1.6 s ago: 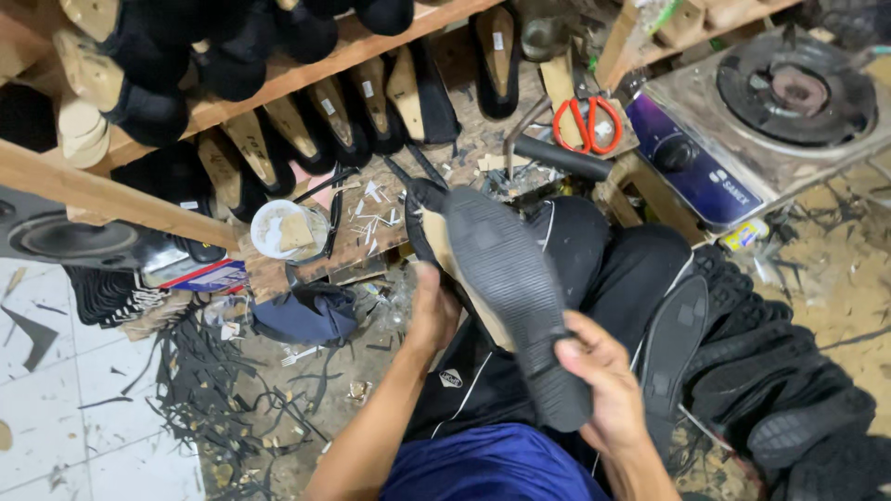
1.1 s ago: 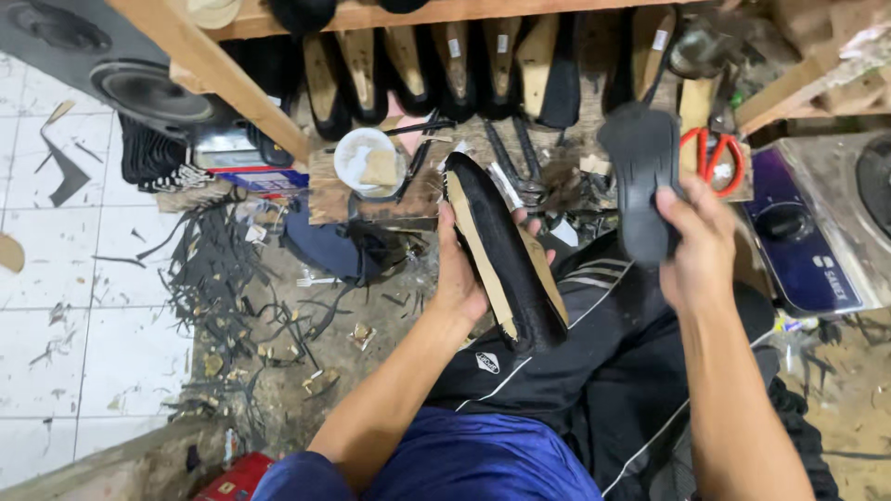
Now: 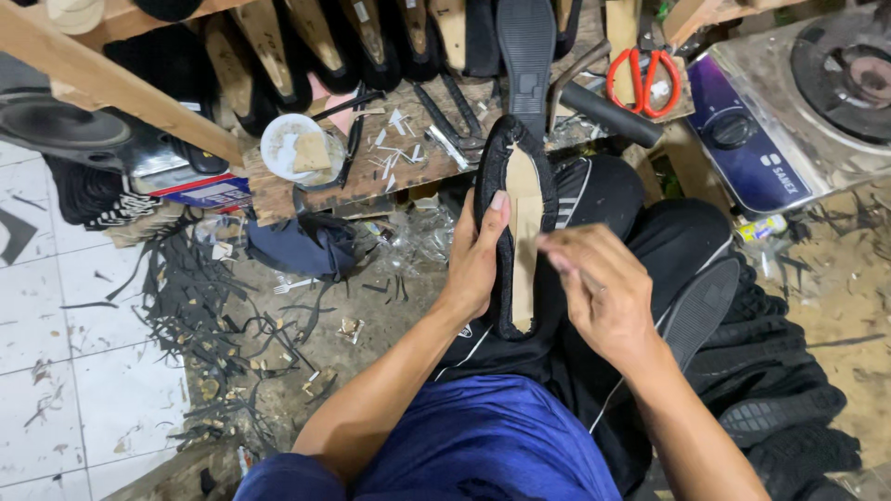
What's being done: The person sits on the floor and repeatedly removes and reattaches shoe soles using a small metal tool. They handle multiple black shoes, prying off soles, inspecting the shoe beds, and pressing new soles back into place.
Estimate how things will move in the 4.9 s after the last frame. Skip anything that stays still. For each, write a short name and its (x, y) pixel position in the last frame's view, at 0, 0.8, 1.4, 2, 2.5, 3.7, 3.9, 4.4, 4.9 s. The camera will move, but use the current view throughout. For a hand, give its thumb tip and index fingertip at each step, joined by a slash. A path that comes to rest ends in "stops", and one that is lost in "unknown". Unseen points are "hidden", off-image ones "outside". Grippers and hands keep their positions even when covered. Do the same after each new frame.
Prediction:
black shoe on a wooden last: (518, 225) (511, 223) (528, 225) (536, 234) (511, 122) (430, 116) stops
black rubber sole: (696, 317) (696, 317) (696, 317) (696, 317) (696, 317) (696, 317) (696, 317) (712, 340) (624, 52)
thin metal stick tool: (546, 239) (541, 240) (543, 290) (540, 279) (679, 244) (373, 219) hidden hidden hidden
left hand: (499, 197)/(510, 191) (489, 187)/(499, 174) (516, 189)/(518, 173) (522, 203)/(526, 186) (522, 149)/(500, 107) (333, 251)/(338, 241) (253, 271)/(251, 266) (459, 305)/(453, 265) (585, 260)/(602, 197)
right hand: (560, 252)/(551, 242) (573, 263)/(563, 257) (568, 308)/(551, 301) (571, 289)/(562, 286) (702, 243)/(691, 232) (648, 287)/(688, 268) (633, 325)/(705, 299) (715, 372)/(714, 329) (629, 106)/(648, 62)

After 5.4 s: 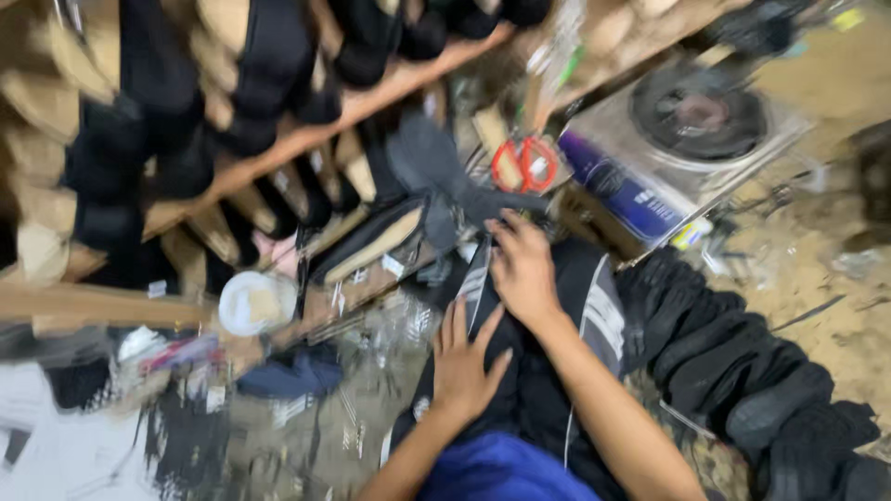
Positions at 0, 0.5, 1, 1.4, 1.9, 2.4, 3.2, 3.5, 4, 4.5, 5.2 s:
blue zippered bag: (290, 373) (290, 373) (290, 373) (267, 384) (285, 481) (519, 414) (535, 487) (530, 485) (537, 481) (552, 483) (548, 486)
left hand: (508, 352)/(497, 303) (372, 392)/(367, 384) (255, 324)/(248, 323) (247, 395)/(249, 393) outside outside (509, 439)/(519, 423) (504, 405)/(506, 391) (514, 405)/(514, 384) (525, 415)/(517, 395) (520, 411)/(514, 385)
right hand: (498, 255)/(493, 226) (516, 307)/(513, 293) (554, 365)/(549, 341) (570, 369)/(568, 355) (528, 367)/(525, 358) (593, 471)/(619, 408) outside/(531, 455) outside/(509, 462) outside/(501, 460) (523, 418)/(529, 417) (527, 440)/(521, 427)

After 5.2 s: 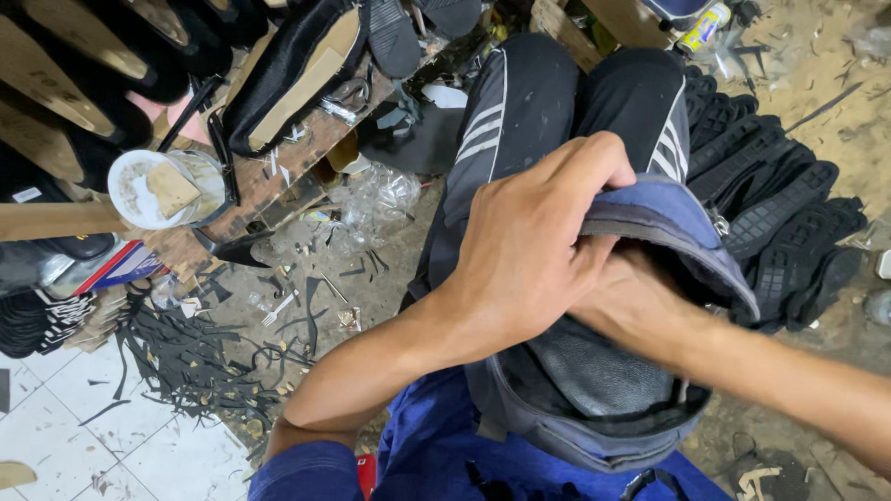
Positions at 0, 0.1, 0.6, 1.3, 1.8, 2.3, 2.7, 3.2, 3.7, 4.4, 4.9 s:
black shoe on a wooden last: (295, 75) (295, 75) (295, 75) (295, 75) (295, 75) (295, 75) (295, 75) (295, 75) (295, 75) (307, 22) (387, 103)
black rubber sole: (450, 14) (450, 14) (450, 14) (450, 14) (450, 14) (450, 14) (450, 14) (450, 14) (450, 14) (450, 14) outside
blue zippered bag: (606, 323) (606, 319) (614, 357) (607, 342) (598, 349) (620, 338) (615, 284) (273, 392) (250, 272) stops
thin metal stick tool: hidden hidden hidden hidden hidden hidden (792, 179) (696, 126) (673, 134) (649, 127) hidden
left hand: (609, 228)/(608, 182) (607, 225)/(607, 179) (588, 269)/(591, 221) (545, 254)/(554, 216) (548, 278)/(547, 236) (547, 345)/(565, 277) (557, 389)/(572, 345) (234, 378)/(209, 366) (276, 288)/(275, 279) outside (291, 28)/(299, 6)
right hand: (577, 277)/(565, 263) (569, 297)/(556, 280) (569, 323)/(553, 310) (502, 264)/(486, 243) (520, 298)/(514, 288) (678, 382)/(661, 368) (780, 198)/(753, 197) (718, 105)/(677, 137) (655, 146)/(632, 157) (636, 125)/(616, 129) outside

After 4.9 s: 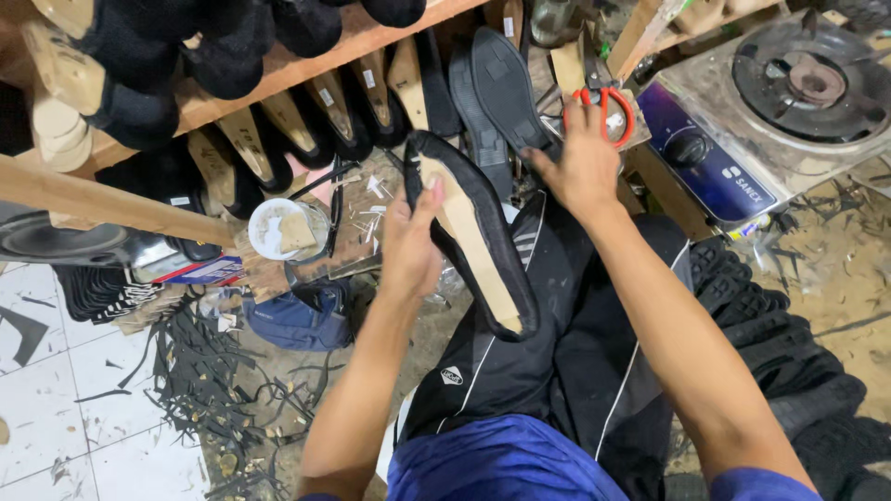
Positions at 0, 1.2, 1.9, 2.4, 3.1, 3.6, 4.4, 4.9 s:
black shoe on a wooden last: (471, 234) (468, 255) (500, 257) (533, 296) (531, 302) (500, 274) (484, 262) (494, 269)
black rubber sole: (480, 125) (480, 125) (585, 129) (566, 308) (551, 309) (508, 274) (491, 254) (496, 260)
black rubber sole: (512, 97) (591, 109) (615, 155) stops
left hand: (434, 185)/(442, 170) (436, 226)/(424, 194) (492, 234)/(478, 188) (522, 274)/(546, 219) (556, 282)/(550, 234) (481, 231)/(482, 206) (441, 192)/(439, 187) (502, 255)/(484, 218)
right hand: (534, 154)/(573, 95) (600, 120)/(616, 106) (608, 158)/(618, 150) (599, 335)/(595, 330) (579, 328)/(573, 322) (532, 346)/(566, 315) (537, 335)/(558, 301) (534, 333)/(553, 306)

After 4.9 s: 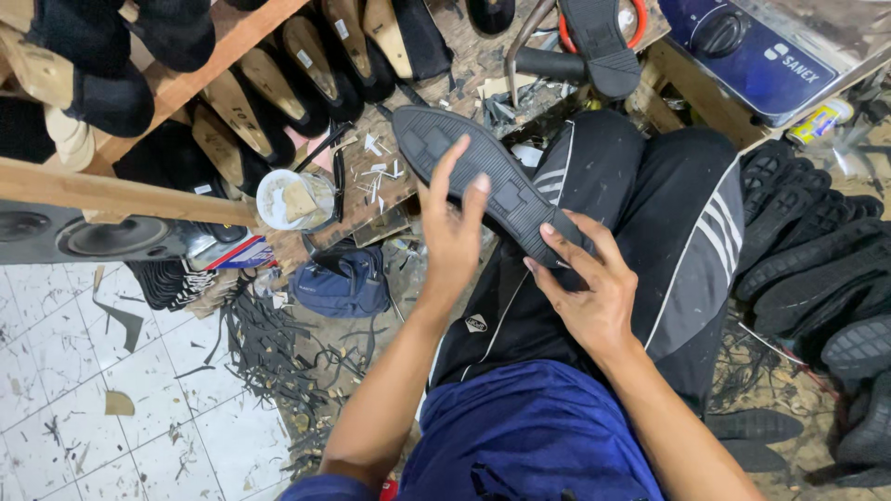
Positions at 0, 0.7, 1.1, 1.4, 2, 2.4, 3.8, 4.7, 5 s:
black shoe on a wooden last: (487, 198) (468, 209) (466, 217) (463, 217) (461, 218) (465, 217) (473, 219) (473, 211) (477, 210)
black rubber sole: (487, 188) (455, 225) (446, 235) (442, 234) (440, 234) (441, 236) (452, 240) (455, 240) (463, 241)
thin metal stick tool: hidden (581, 289) (545, 284) (546, 288) (558, 295) (563, 298) (576, 306) (568, 280) (567, 282)
left hand: (486, 177)/(451, 134) (502, 276)/(448, 218) (507, 288)/(456, 245) (504, 290)/(452, 245) (497, 288)/(444, 243) (499, 288)/(449, 243) (505, 287)/(451, 235) (519, 292)/(477, 256) (528, 293)/(489, 255)
right hand: (532, 258)/(547, 225) (571, 281)/(563, 273) (526, 282)/(523, 258) (527, 288)/(524, 267) (535, 291)/(533, 273) (546, 298)/(543, 280) (570, 315)/(567, 301) (543, 276)/(542, 260) (544, 277)/(543, 263)

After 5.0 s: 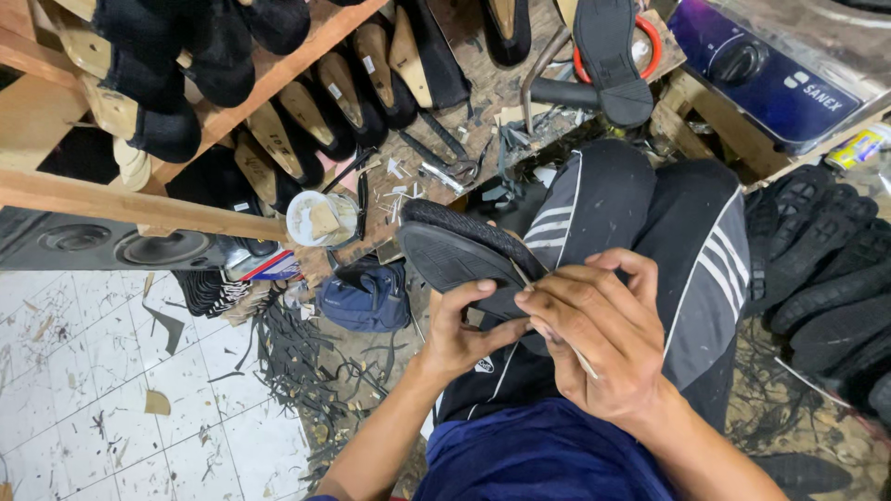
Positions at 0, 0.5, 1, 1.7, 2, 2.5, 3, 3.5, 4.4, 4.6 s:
black shoe on a wooden last: (480, 239) (486, 238) (504, 204) (513, 190) (509, 191) (544, 216) (543, 223) (505, 234) (503, 208) (506, 210)
black rubber sole: (466, 269) (473, 263) (497, 229) (677, 279) (677, 279) (677, 279) (677, 279) (677, 279) (670, 271) (679, 279)
thin metal stick tool: (554, 317) (562, 325) (570, 283) (789, 323) (748, 357) (626, 327) (623, 340) (623, 375) (704, 306) (725, 306)
left hand: (530, 321)/(488, 284) (535, 324)/(495, 291) (460, 242)/(411, 186) (454, 161)/(472, 138) (448, 165)/(472, 139) (472, 177)/(517, 139) (472, 184)/(520, 151) (463, 209)/(487, 177) (499, 205)/(491, 174) (496, 205)/(483, 167)
right hand: (532, 311)/(531, 298) (541, 314)/(538, 304) (530, 307)/(564, 236) (774, 318)/(776, 297) (695, 302)/(672, 295) (579, 319)/(577, 282) (582, 332)/(572, 289) (576, 357)/(592, 304) (652, 320)/(738, 266) (659, 333)/(737, 295)

